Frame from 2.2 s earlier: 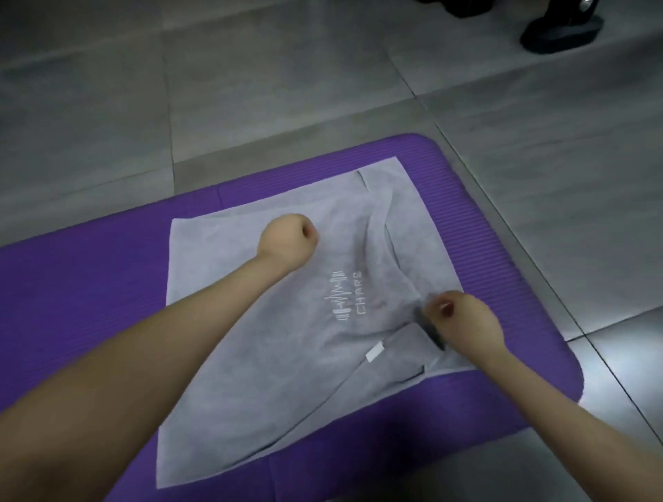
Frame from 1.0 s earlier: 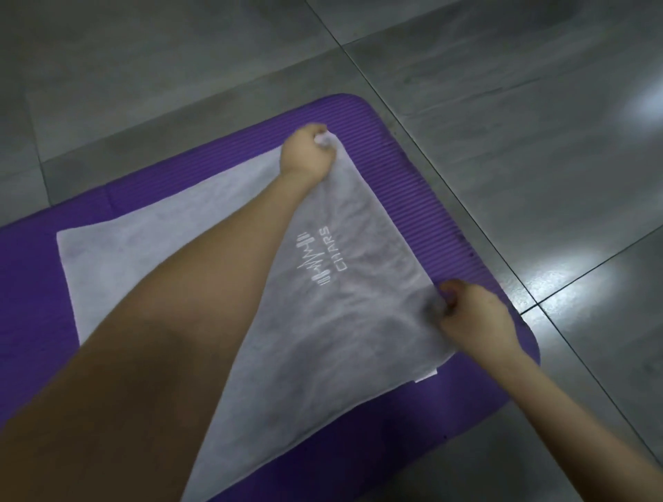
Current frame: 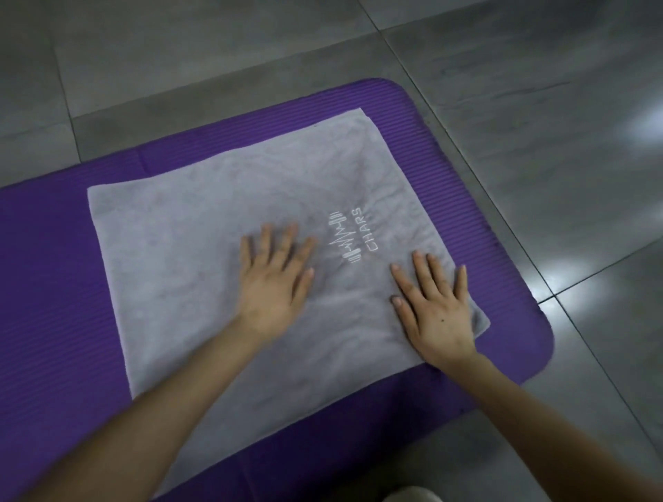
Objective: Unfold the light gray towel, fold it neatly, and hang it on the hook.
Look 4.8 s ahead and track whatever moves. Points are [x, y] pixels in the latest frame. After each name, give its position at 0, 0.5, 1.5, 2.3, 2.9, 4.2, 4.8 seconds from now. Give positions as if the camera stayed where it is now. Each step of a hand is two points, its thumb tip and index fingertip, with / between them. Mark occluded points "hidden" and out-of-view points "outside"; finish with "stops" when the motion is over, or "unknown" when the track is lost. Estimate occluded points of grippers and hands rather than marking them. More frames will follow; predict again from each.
light gray towel: [275, 285] [271, 277] [208, 330] [222, 310] [226, 309] [190, 322] [185, 323]
left hand: [310, 265]/[309, 240] [367, 354]/[358, 303] [135, 393]/[154, 394] [170, 297]/[163, 299] [212, 296]/[196, 281] [190, 437]/[167, 408] [166, 466]/[137, 437]
right hand: [396, 293]/[397, 265] [451, 309]/[468, 300] [243, 401]/[223, 346] [172, 208]/[202, 190] [204, 198]/[215, 180] [264, 405]/[263, 371] [285, 326]/[274, 312]

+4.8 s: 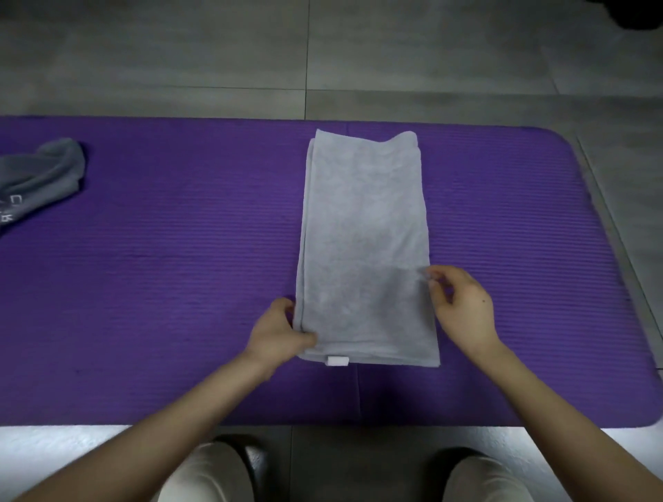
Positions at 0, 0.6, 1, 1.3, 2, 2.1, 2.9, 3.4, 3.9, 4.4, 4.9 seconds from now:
light gray towel: [365, 248] [293, 232] [294, 240] [309, 296] [314, 295] [313, 295] [304, 294] [319, 316] [327, 292] [334, 288] [335, 278]
left hand: [320, 340]/[303, 313] [275, 296]/[275, 281] [255, 313]/[272, 305] [212, 315]/[242, 312] [241, 228]/[235, 225] [240, 227]/[236, 222] [249, 361]/[261, 320] [194, 322]/[195, 325] [227, 233]/[217, 244] [269, 262]/[281, 242] [335, 323]/[332, 290]
right hand: [434, 282]/[427, 269] [392, 266]/[375, 236] [393, 260]/[382, 258] [397, 301]/[387, 291] [426, 235]/[428, 234] [423, 239]/[421, 237] [381, 374]/[365, 340] [419, 349]/[419, 350] [415, 265]/[420, 266] [400, 264]/[405, 255] [366, 307]/[356, 300]

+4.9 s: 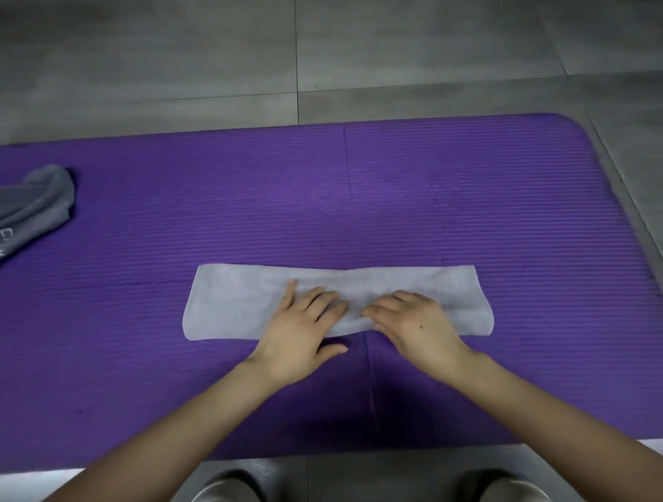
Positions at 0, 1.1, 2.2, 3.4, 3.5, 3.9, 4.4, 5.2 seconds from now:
light gray towel: [342, 295] [361, 288] [381, 216] hidden hidden hidden hidden outside
left hand: [345, 344]/[340, 307] [353, 232]/[353, 212] [349, 225]/[324, 200] unknown
right hand: [377, 324]/[366, 317] [410, 240]/[430, 210] [405, 234]/[401, 178] unknown

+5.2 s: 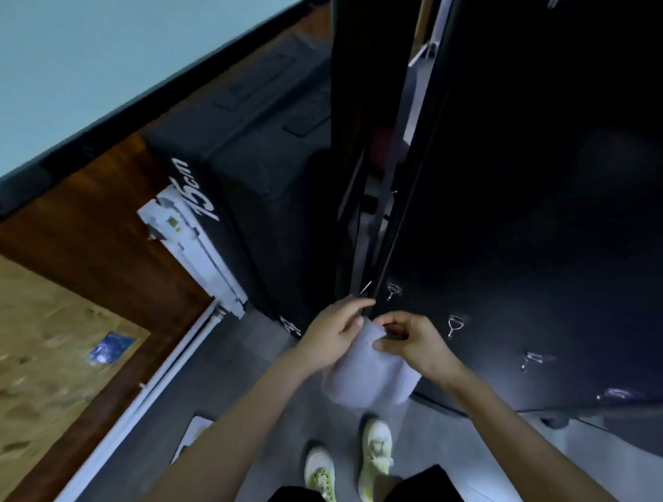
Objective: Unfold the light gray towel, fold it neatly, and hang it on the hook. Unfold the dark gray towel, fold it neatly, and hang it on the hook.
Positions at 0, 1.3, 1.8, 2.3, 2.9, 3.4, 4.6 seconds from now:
light gray towel: [368, 371] [385, 316] [381, 321] [384, 319] [385, 320] [382, 319] hidden
left hand: [359, 315]/[370, 299] [383, 286]/[378, 290] [385, 291]/[380, 300] [382, 290]/[364, 289] [376, 297]/[383, 303] [368, 299]/[375, 297] outside
right hand: [375, 348]/[371, 328] [401, 308]/[395, 298] [399, 314]/[393, 303] [396, 315]/[391, 301] [392, 315]/[392, 298] [397, 318]/[397, 301] outside

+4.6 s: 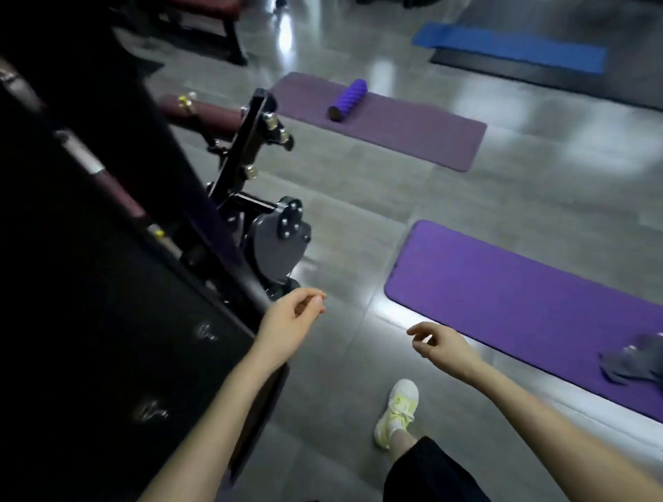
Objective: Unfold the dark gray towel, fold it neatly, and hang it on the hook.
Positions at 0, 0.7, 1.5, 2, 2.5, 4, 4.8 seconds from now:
dark gray towel: [634, 364] [634, 364] [634, 364] [634, 364] [634, 364] [634, 364] outside
left hand: [318, 301]/[328, 300] [407, 122]/[413, 123] [518, 25]/[521, 28] [604, 33]/[605, 32] outside [662, 299]/[660, 302] outside
right hand: [413, 345]/[404, 337] [491, 205]/[488, 203] [523, 125]/[524, 123] [567, 121]/[569, 123] [583, 142]/[584, 148] [585, 282]/[586, 287] [604, 312]/[609, 314]

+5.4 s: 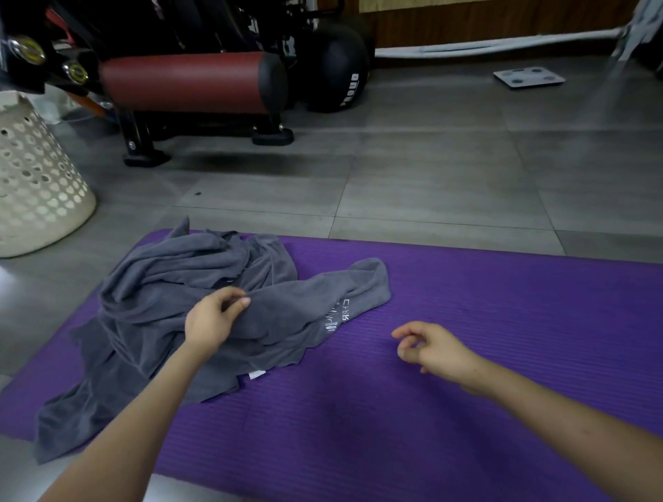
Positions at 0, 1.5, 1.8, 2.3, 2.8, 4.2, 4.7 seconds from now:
dark gray towel: [249, 314] outside outside outside outside outside outside
left hand: [249, 297]/[247, 295] [613, 315]/[596, 308] [511, 359]/[493, 353] [483, 381]/[480, 363] [565, 317]/[522, 281] [655, 43]/[656, 63] outside/[618, 111]
right hand: [396, 350]/[389, 337] outside [628, 416]/[604, 382] [605, 386]/[598, 391] outside outside outside

